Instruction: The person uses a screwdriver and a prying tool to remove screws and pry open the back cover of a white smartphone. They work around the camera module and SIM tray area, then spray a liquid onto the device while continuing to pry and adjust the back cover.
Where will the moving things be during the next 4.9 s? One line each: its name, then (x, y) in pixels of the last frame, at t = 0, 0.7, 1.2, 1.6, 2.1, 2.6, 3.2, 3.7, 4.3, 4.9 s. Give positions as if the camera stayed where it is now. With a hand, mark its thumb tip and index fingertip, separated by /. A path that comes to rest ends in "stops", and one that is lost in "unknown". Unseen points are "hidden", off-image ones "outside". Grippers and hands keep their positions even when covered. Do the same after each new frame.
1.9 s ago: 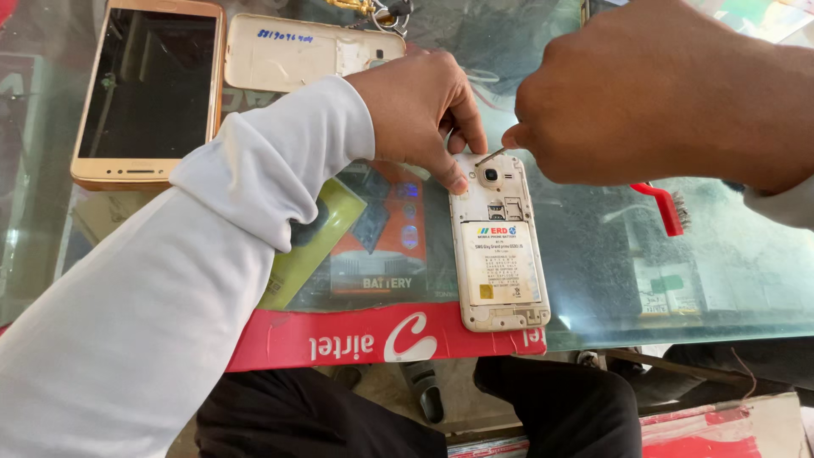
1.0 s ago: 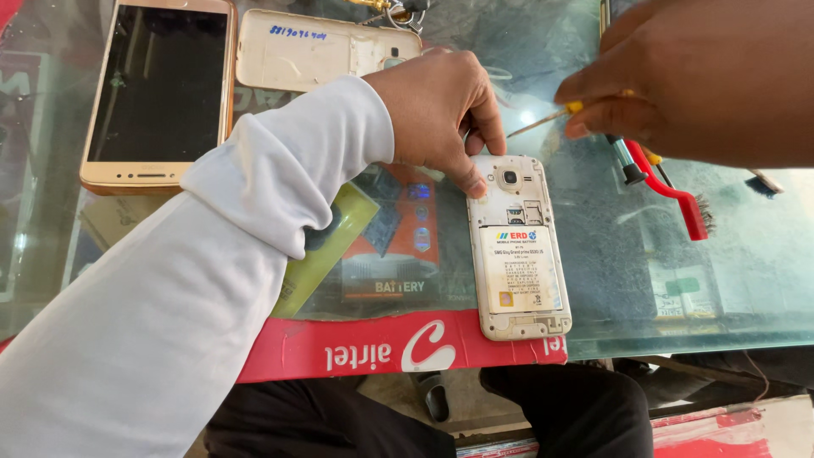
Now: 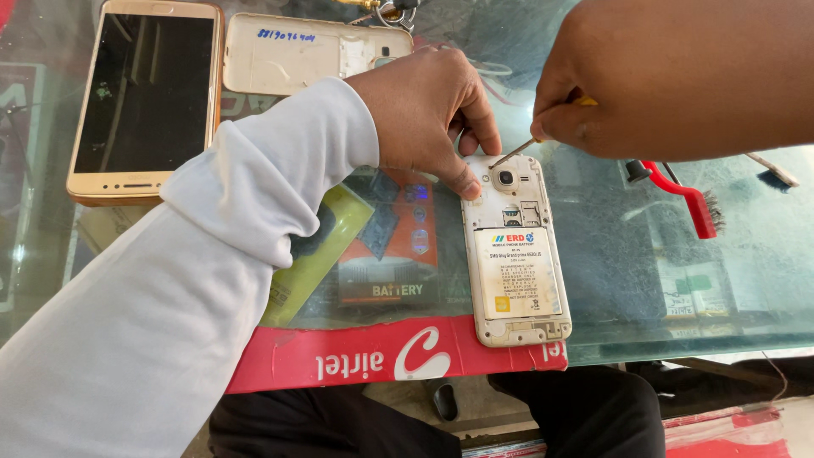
yellow-handled screwdriver: (580, 103) (521, 144) (517, 146) (519, 147) (522, 149) (530, 143) (520, 145) (524, 141) (520, 140) (531, 124)
right hand: (557, 147)/(582, 137) (558, 137)/(583, 133) (552, 132)/(579, 139) (544, 156)/(631, 126) (575, 140)/(574, 112) (558, 124)/(567, 95) (540, 132)/(542, 123) (535, 120)/(574, 126) (541, 122)/(564, 123) (520, 165)/(490, 113)

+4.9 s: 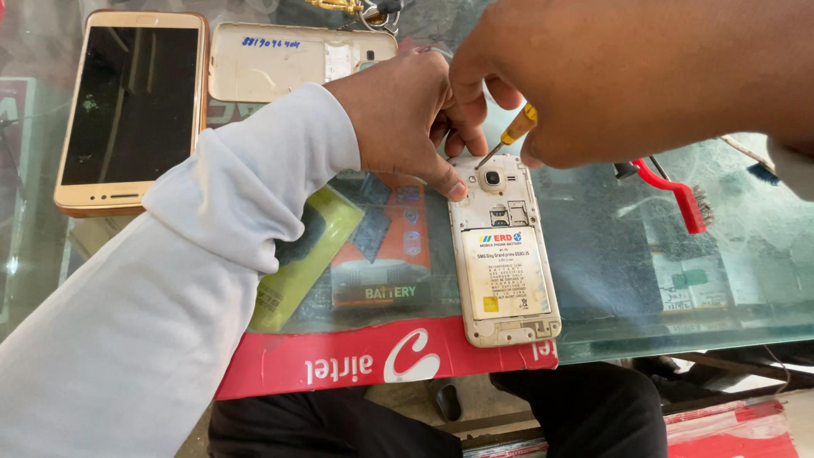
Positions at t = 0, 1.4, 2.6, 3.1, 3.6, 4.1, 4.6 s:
yellow-handled screwdriver: (520, 123) (515, 126) (517, 126) (519, 125) (521, 126) (530, 125) (552, 116)
right hand: (510, 164)/(480, 113) (543, 138)/(485, 103) (537, 152)/(497, 88) (541, 142)/(488, 79) (555, 136)/(495, 76) (520, 144)/(467, 75) (552, 148)/(549, 87)

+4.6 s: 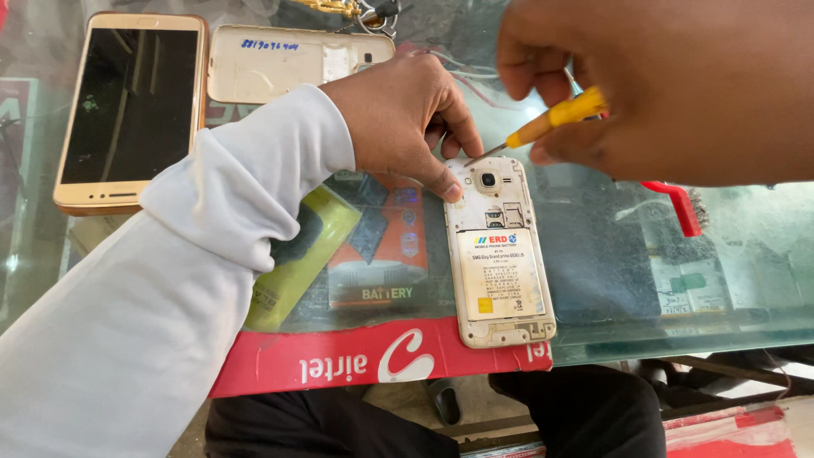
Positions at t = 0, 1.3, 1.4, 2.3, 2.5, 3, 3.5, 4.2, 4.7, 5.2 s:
yellow-handled screwdriver: (549, 120) (561, 100) (513, 134) (510, 125) (497, 143) (506, 144) (612, 213) (544, 235) (547, 238) (552, 250)
left hand: (453, 201)/(470, 155) (452, 197)/(471, 160) (449, 195)/(468, 159) (442, 193)/(432, 159) (453, 197)/(471, 163) (449, 195)/(467, 162) (455, 183)/(471, 161) (451, 177)/(433, 173) (452, 166)/(453, 166) (464, 176)/(459, 163)
right hand: (549, 152)/(547, 91) (525, 138)/(556, 117) (504, 107)/(545, 101) (471, 138)/(466, 72) (502, 123)/(480, 67) (531, 126)/(525, 84) (579, 215)/(615, 191) (526, 275)/(536, 254) (501, 292)/(538, 253) (484, 359)/(522, 245)

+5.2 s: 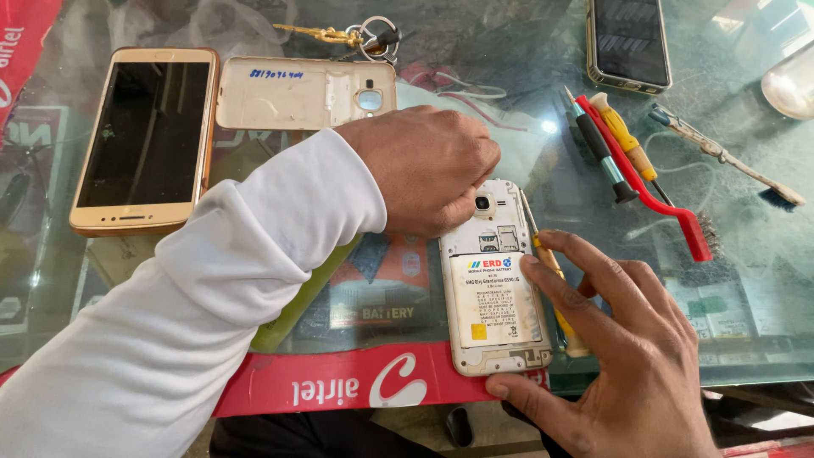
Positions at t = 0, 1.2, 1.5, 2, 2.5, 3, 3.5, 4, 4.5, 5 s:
yellow-handled screwdriver: (552, 274) (552, 274) (552, 274) (552, 274) (552, 274) (620, 101) (580, 109) (563, 124) stops
left hand: (468, 195)/(463, 182) (290, 98)/(301, 92) (328, 74)/(333, 71) (451, 171)/(464, 171) (449, 209)/(478, 174) (433, 255)/(498, 181) (438, 259)/(510, 182) (437, 256)/(507, 183) (431, 256)/(499, 183) (432, 255)/(495, 185)
right hand: (488, 382)/(527, 266) (498, 369)/(536, 263) (499, 367)/(533, 260) (489, 374)/(527, 255) (563, 325)/(580, 271) (644, 95)/(647, 69) (586, 100)/(643, 21) (561, 116)/(603, 36) stops

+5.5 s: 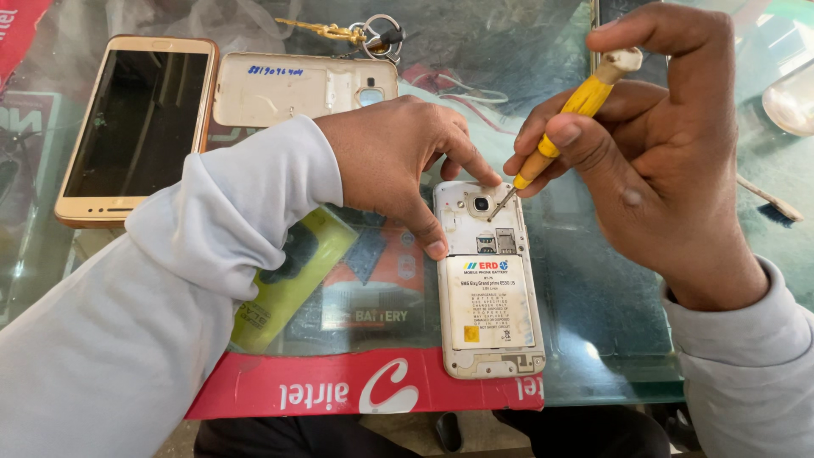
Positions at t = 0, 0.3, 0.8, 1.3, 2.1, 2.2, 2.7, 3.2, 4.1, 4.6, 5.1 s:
yellow-handled screwdriver: (566, 126) (565, 127) (566, 125) (564, 126) (587, 154) (565, 181) (554, 156) (534, 192) (551, 182) (530, 193) (704, 178)
right hand: (561, 121)/(607, 43) (558, 119)/(609, 43) (561, 118)/(605, 42) (560, 125)/(608, 47) (567, 183)/(593, 168) (573, 183)/(590, 182) (549, 188)/(560, 171) (539, 181)/(635, 187) (553, 178)/(617, 180) (549, 180)/(625, 160) (638, 194)/(650, 149)

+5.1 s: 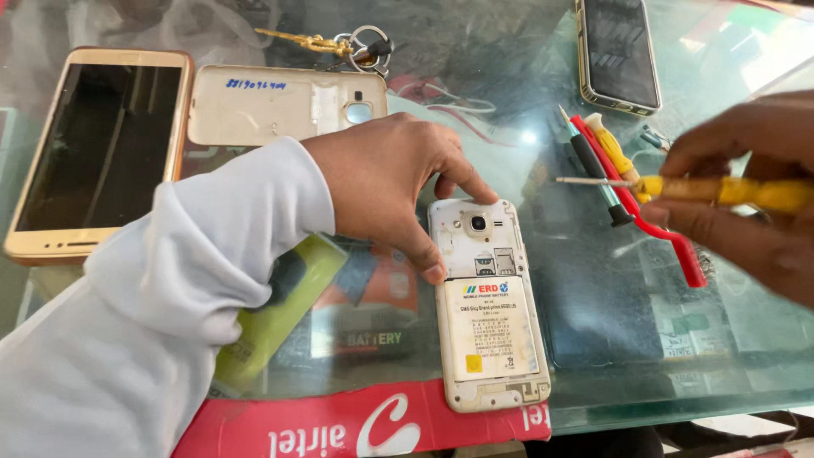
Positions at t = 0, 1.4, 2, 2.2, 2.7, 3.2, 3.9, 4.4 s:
yellow-handled screwdriver: (697, 190) (598, 309) (585, 323) (606, 316) (634, 284) (599, 276) (601, 290) (602, 218)
right hand: (629, 204)/(639, 159) (567, 299)/(560, 267) (559, 329)/(547, 290) (589, 314)/(591, 284) (615, 294)/(634, 269) (606, 285)/(618, 267) (597, 293)/(611, 275) (576, 222)/(587, 198)

